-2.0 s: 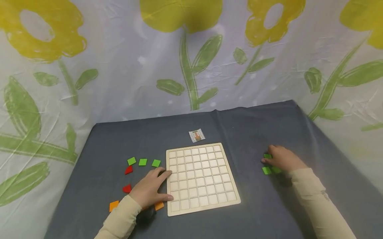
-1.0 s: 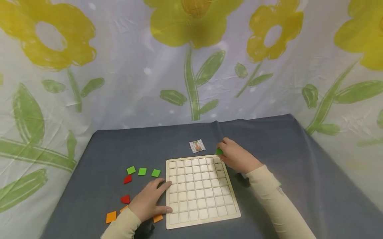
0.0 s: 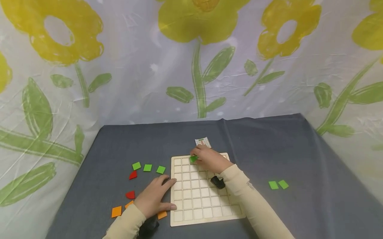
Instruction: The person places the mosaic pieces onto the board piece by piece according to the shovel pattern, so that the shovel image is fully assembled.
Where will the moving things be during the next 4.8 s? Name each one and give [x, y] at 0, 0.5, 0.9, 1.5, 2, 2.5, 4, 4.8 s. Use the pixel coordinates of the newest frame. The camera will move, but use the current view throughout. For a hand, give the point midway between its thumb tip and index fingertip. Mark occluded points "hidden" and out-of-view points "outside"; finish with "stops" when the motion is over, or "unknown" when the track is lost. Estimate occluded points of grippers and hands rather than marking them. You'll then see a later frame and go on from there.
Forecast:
green square tile: [284, 185] [284, 185] [284, 185] [284, 185] [284, 185] [284, 185] [284, 181] [274, 165]
right hand: [189, 159] [188, 160] [188, 160] [199, 158] [239, 166] [268, 174] [276, 180] [265, 164]

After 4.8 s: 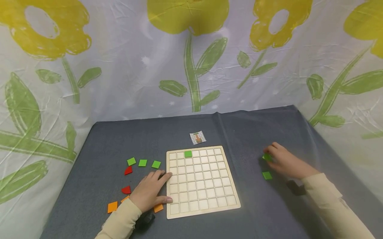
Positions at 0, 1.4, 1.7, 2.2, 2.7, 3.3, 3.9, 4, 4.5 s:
green square tile: [267, 157] [229, 139] [217, 141] [201, 149] [197, 154] stops
right hand: [259, 157] [222, 141] [211, 142] [196, 149] [192, 154] [190, 156] [201, 155] [207, 156] [242, 163]

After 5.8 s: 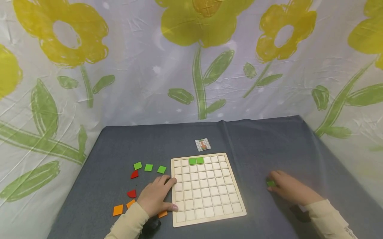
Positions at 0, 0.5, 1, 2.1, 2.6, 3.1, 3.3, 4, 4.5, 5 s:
green square tile: [271, 183] [271, 182] [268, 173] [222, 150] [209, 154] [208, 158] stops
right hand: [262, 184] [263, 180] [259, 171] [214, 151] [204, 156] [202, 160] [202, 161] [201, 161] [203, 158] [218, 157]

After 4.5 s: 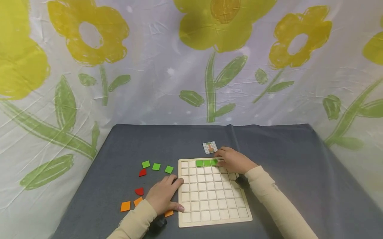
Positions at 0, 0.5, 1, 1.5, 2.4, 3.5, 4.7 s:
orange square tile: [125, 206] [125, 206] [125, 206] [125, 206] [125, 206] [125, 206] [167, 174]
left hand: [180, 194] [180, 194] [181, 194] [165, 175] [128, 201] [126, 206] [166, 175]
right hand: [211, 160] [226, 160] [231, 170] [231, 173] stops

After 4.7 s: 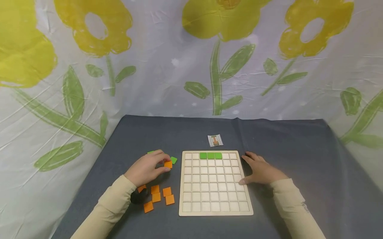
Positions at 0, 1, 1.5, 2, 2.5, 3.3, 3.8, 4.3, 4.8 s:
orange square tile: [168, 165] [204, 160] [209, 162] [210, 163] stops
left hand: [167, 165] [202, 161] [206, 162] [208, 163] [209, 162] [199, 159] [164, 163] [141, 182] [142, 190]

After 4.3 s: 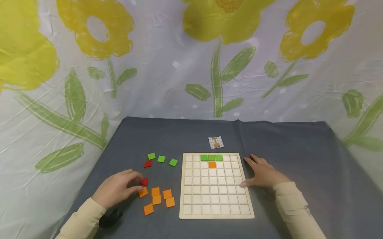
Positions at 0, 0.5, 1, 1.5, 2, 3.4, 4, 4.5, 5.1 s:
orange square tile: [143, 193] [143, 192] [143, 191] [147, 179] [171, 167] [213, 172] stops
left hand: [141, 184] [142, 192] [142, 192] [146, 181] [168, 167] [208, 172] [209, 173] [209, 173] [191, 172]

